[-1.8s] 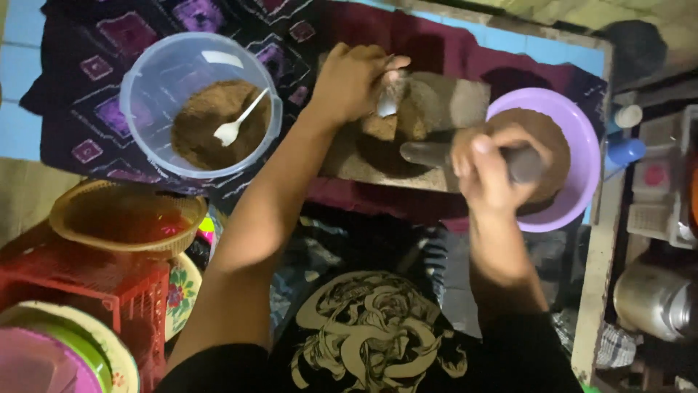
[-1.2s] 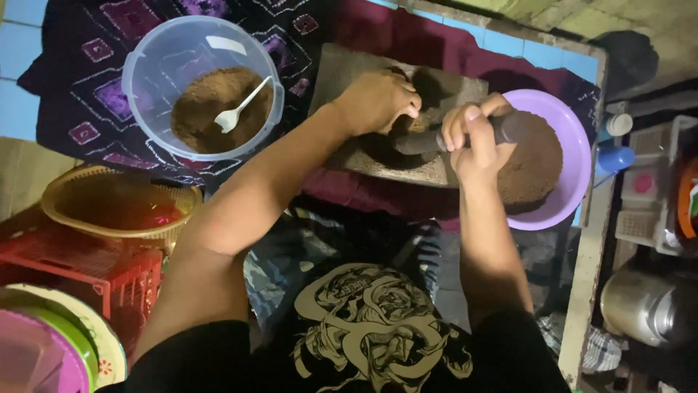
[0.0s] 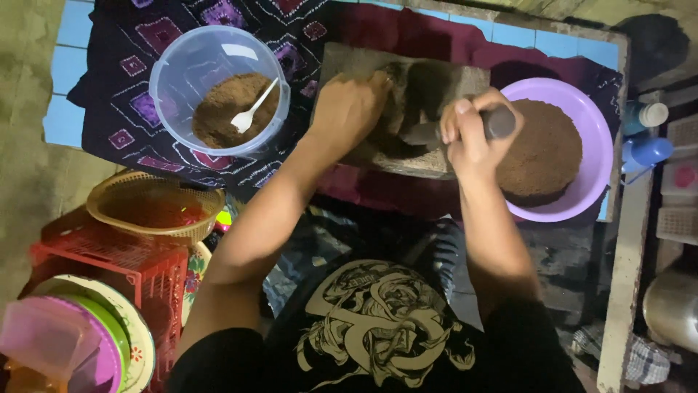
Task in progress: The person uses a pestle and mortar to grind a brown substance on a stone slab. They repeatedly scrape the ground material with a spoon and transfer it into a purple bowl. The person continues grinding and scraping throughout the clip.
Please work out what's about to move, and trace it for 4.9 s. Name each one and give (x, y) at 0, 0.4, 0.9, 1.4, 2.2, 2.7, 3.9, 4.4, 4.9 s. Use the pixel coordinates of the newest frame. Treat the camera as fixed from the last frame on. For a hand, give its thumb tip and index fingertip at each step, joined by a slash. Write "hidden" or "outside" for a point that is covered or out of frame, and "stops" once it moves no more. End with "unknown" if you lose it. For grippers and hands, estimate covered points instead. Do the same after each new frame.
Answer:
dark cylindrical pestle: (454, 129) (439, 110) (444, 115) (451, 114) (448, 124) (445, 118) (454, 124) (449, 124) (454, 118)
left hand: (384, 83)/(376, 88) (377, 81)/(378, 79) (374, 82)/(376, 79) (376, 83)/(376, 80) (375, 81)/(377, 82) (375, 82)/(377, 82) (393, 93)/(404, 82) (391, 91)/(393, 94) (377, 99)/(378, 103)
right hand: (460, 102)/(468, 124) (450, 86)/(452, 103) (458, 84)/(467, 106) (466, 91)/(471, 108) (451, 99)/(459, 113) (443, 96)/(451, 114) (460, 99)/(464, 123) (443, 97)/(456, 122) (451, 87)/(464, 113)

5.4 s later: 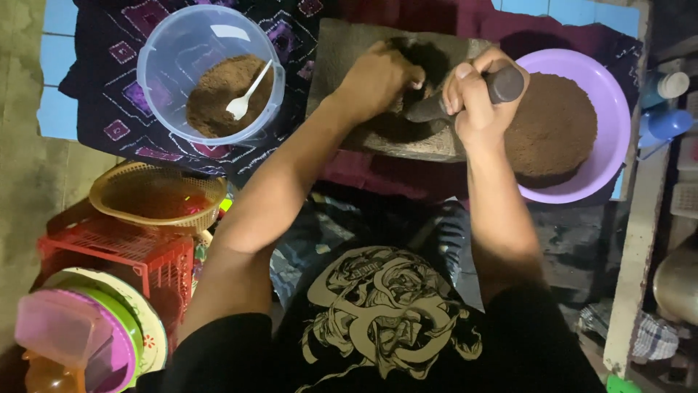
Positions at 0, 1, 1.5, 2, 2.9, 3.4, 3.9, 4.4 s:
dark cylindrical pestle: (460, 99) (459, 100) (443, 113) (422, 100) (461, 85) (461, 91) (445, 83) (473, 104)
metal spoon: hidden (400, 50) (393, 72) (393, 71) (388, 66) (389, 67) (390, 67) (388, 59)
left hand: (404, 86)/(416, 83) (397, 33)/(382, 39) (393, 37)/(385, 42) stops
right hand: (460, 65)/(470, 90) (457, 66)/(468, 91) (473, 92)/(479, 108) (414, 82)/(418, 94) (483, 59)/(486, 63) (483, 63)/(491, 75) (450, 48)/(461, 57) (536, 76)/(535, 84)

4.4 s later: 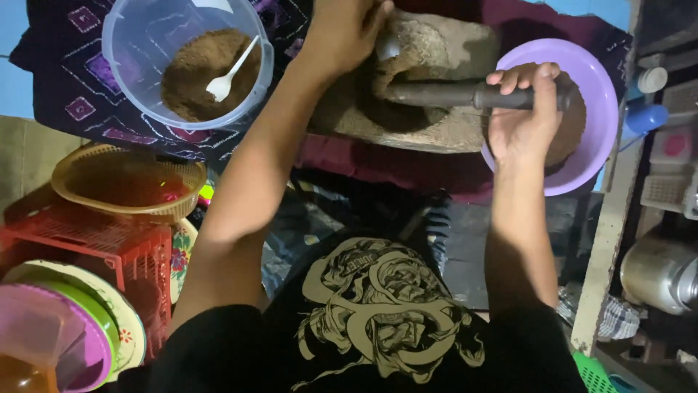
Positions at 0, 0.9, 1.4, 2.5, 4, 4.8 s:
metal spoon: (387, 42) (362, 68) (362, 63) (371, 72) (385, 78) (381, 66)
left hand: (386, 3)/(377, 4) (355, 44)/(349, 53) (348, 36)/(345, 60) (371, 96)/(372, 77) (377, 103)/(378, 89) (376, 95)/(378, 77)
right hand: (543, 68)/(542, 76) (510, 109)/(504, 80) (492, 117)/(502, 83) (492, 113)/(501, 96) stops

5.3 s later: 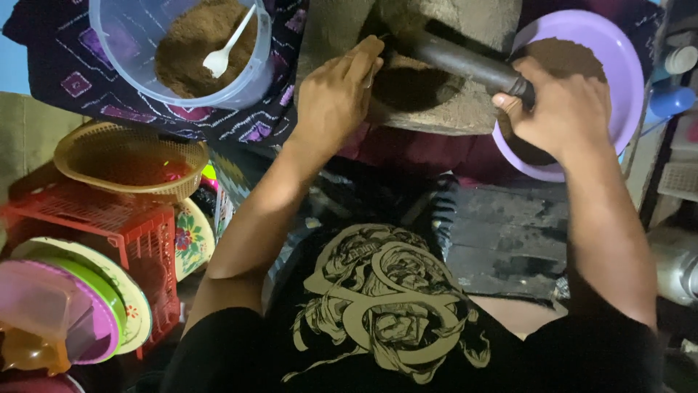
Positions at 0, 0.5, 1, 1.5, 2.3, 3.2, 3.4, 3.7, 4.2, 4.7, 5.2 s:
dark cylindrical pestle: (485, 72) (483, 72) (484, 71) (479, 72) (481, 69) (476, 67) stops
metal spoon: (385, 44) (394, 34) (391, 49) (398, 33) (397, 36) (378, 43) (380, 43) (373, 42) (384, 51) (376, 41) hidden
left hand: (376, 63)/(378, 48) (384, 57)/(388, 41) (383, 77)/(386, 62) (387, 69)/(400, 51) (408, 79)/(409, 60) (364, 55)/(367, 36) (373, 40)/(374, 35) (361, 44)/(363, 39) (369, 67)/(373, 52) (367, 57)/(367, 44) (365, 70)/(379, 54)

